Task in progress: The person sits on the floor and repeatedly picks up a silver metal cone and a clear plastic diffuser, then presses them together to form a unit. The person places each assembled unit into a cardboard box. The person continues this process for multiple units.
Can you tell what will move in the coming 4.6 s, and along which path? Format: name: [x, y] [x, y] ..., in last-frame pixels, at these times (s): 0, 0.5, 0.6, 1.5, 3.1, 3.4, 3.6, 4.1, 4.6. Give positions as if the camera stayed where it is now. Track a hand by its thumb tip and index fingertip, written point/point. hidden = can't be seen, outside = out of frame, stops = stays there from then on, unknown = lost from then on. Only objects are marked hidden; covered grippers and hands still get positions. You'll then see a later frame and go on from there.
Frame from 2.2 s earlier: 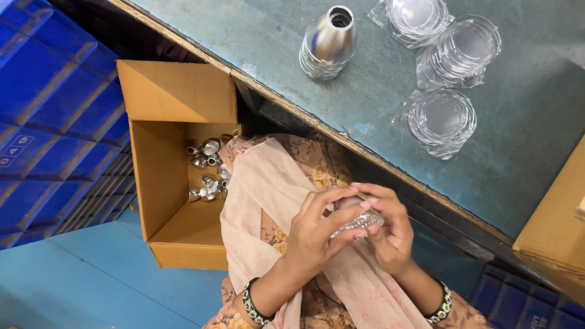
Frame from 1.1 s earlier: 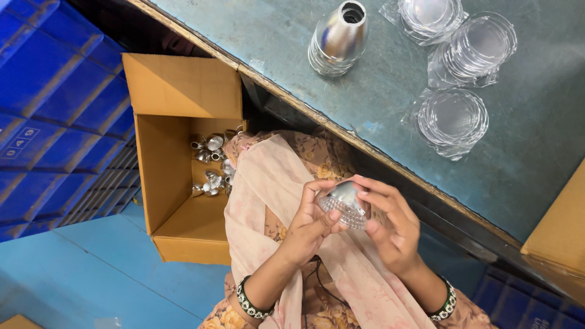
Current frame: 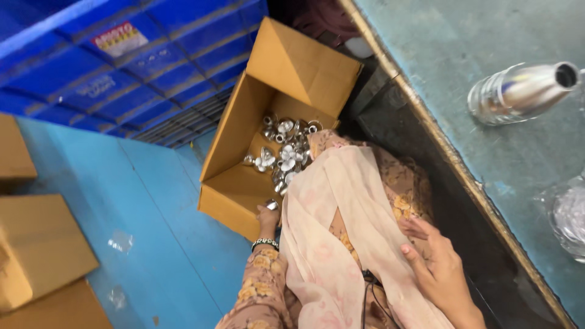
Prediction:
stack of silver cones: hidden outside outside [491, 9] hidden outside [539, 11] [551, 8] [551, 8]
silver metal cone: hidden hidden hidden hidden hidden hidden hidden outside [526, 182]
left hand: [280, 201]/[261, 199] [313, 56]/[285, 34] [344, 2]/outside [519, 18]/outside unknown
right hand: [403, 247]/[414, 218] [515, 216]/[513, 208] [530, 225]/[527, 216] [487, 238]/[492, 235] [553, 234]/[548, 233] [545, 235]/[542, 235] [518, 234]/[524, 232] [527, 238]/[533, 234] [556, 243]/[575, 232]

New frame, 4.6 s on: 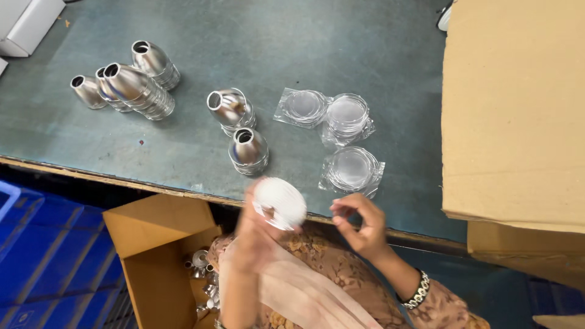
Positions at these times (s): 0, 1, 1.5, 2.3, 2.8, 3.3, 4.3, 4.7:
silver metal cone: [279, 204] [297, 252] [294, 250] [386, 199] [407, 188] [412, 187] [412, 185] [407, 187]
left hand: [268, 211]/[265, 180] [283, 251]/[293, 229] [276, 250]/[289, 229] [348, 215]/[315, 165] [322, 162]/[313, 123] [350, 170]/[350, 128] [352, 175]/[364, 143] [340, 169]/[337, 133]
right hand: [336, 217]/[336, 204] [338, 182]/[350, 145] [339, 179]/[350, 145] [382, 217]/[403, 175] [423, 196]/[415, 167] [431, 193]/[416, 167] [434, 194]/[417, 166] [424, 193]/[416, 165]

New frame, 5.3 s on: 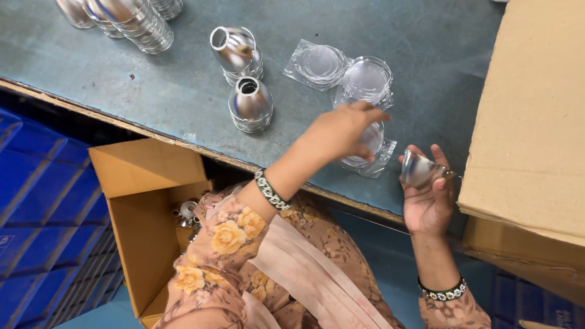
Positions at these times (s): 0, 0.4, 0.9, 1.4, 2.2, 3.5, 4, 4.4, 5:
silver metal cone: [422, 171] [383, 213] [331, 248] [304, 251] [301, 253] [291, 245] [297, 249] [296, 249] [286, 257]
clear plastic diffuser: hidden [292, 201] [289, 252] [296, 252] [291, 256] [292, 253] [296, 255] [295, 255] [287, 265]
left hand: [372, 161]/[393, 115] [268, 197]/[290, 179] [291, 274]/[292, 226] [295, 287]/[287, 233] [298, 288]/[287, 231] [292, 257]/[284, 224] [297, 259]/[297, 226] [297, 258]/[295, 225] [294, 265]/[290, 243]
right hand: [442, 182]/[434, 147] [409, 229]/[365, 186] [355, 253]/[311, 219] [315, 276]/[310, 226] [311, 266]/[300, 242] [290, 261]/[291, 233] [293, 264]/[292, 251] [298, 257]/[299, 244] [304, 264]/[302, 246]

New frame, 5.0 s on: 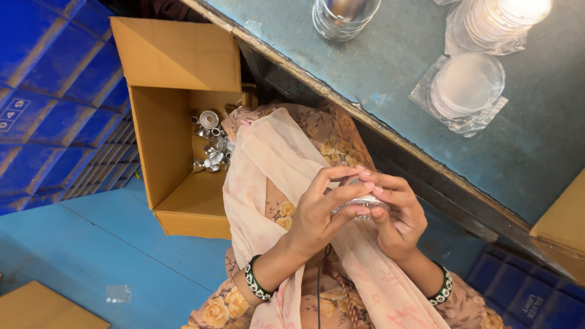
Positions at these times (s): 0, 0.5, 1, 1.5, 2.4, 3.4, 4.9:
silver metal cone: [356, 198] [258, 162] [222, 204] hidden hidden hidden hidden
clear plastic diffuser: [356, 207] [265, 163] hidden hidden hidden hidden hidden
silver metal cone: hidden hidden hidden hidden outside [558, 127] [490, 170]
left hand: [366, 209]/[369, 184] [249, 161]/[242, 152] [229, 202]/[214, 200] [237, 184]/[243, 180] [233, 161]/[229, 156] [462, 118]/[475, 57] [414, 134]/[412, 111]
right hand: [376, 210]/[376, 190] [340, 204]/[349, 168] [330, 202]/[330, 176] [333, 189]/[328, 178] [360, 20]/outside [575, 153]/[561, 95] [559, 175]/[468, 143]

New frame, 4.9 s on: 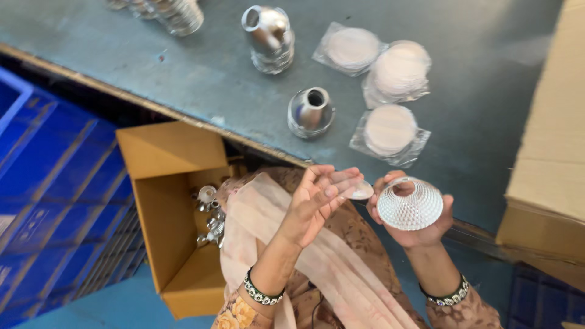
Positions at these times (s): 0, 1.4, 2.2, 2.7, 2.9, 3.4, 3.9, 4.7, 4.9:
silver metal cone: [409, 203] [325, 221] [308, 222] [306, 226] [307, 230] [312, 233] [300, 244] [285, 248] [256, 225]
clear plastic diffuser: [355, 189] [312, 224] [303, 226] [307, 239] [309, 243] [315, 246] [302, 251] [286, 253] [259, 228]
left hand: [332, 188]/[333, 168] [312, 246]/[307, 199] [318, 243]/[324, 221] [312, 245]/[298, 212] [317, 249]/[300, 217] [321, 253]/[298, 220] [308, 251]/[302, 227] [294, 248]/[287, 228] [257, 229]/[246, 218]
right hand: [458, 199]/[389, 183] [325, 253]/[330, 217] [314, 229]/[313, 199] [306, 248]/[306, 220] [310, 250]/[307, 231] [323, 244]/[320, 227] [318, 247]/[315, 231] [297, 243]/[300, 231] [288, 242]/[289, 208]

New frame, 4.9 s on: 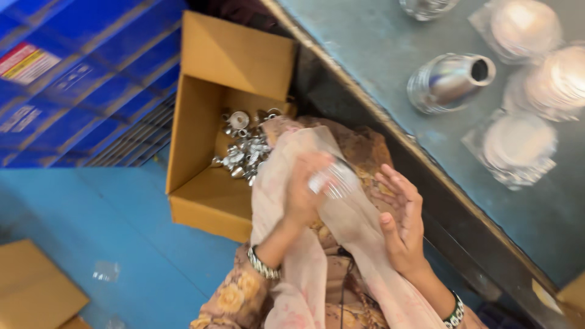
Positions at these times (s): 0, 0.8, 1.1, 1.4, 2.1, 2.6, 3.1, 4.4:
stack of silver cones: [448, 83] [448, 83] [448, 83] [459, 81] [471, 116] [458, 121] [475, 102] [457, 100]
silver metal cone: [334, 180] [249, 174] hidden hidden hidden hidden hidden hidden
silver metal cone: hidden hidden [471, 75] [480, 74] [498, 112] [539, 134] outside outside
left hand: [331, 184]/[327, 169] [259, 175]/[256, 170] [267, 161]/[266, 153] [265, 162]/[262, 155] [488, 168]/[487, 75] [470, 165]/[483, 87] [494, 132]/[467, 77] [533, 161]/outside
right hand: [384, 215]/[395, 180] [376, 187]/[377, 185] [460, 99]/[498, 78] [465, 90]/[492, 79] [507, 118]/[515, 120] [580, 136]/[556, 138] outside outside

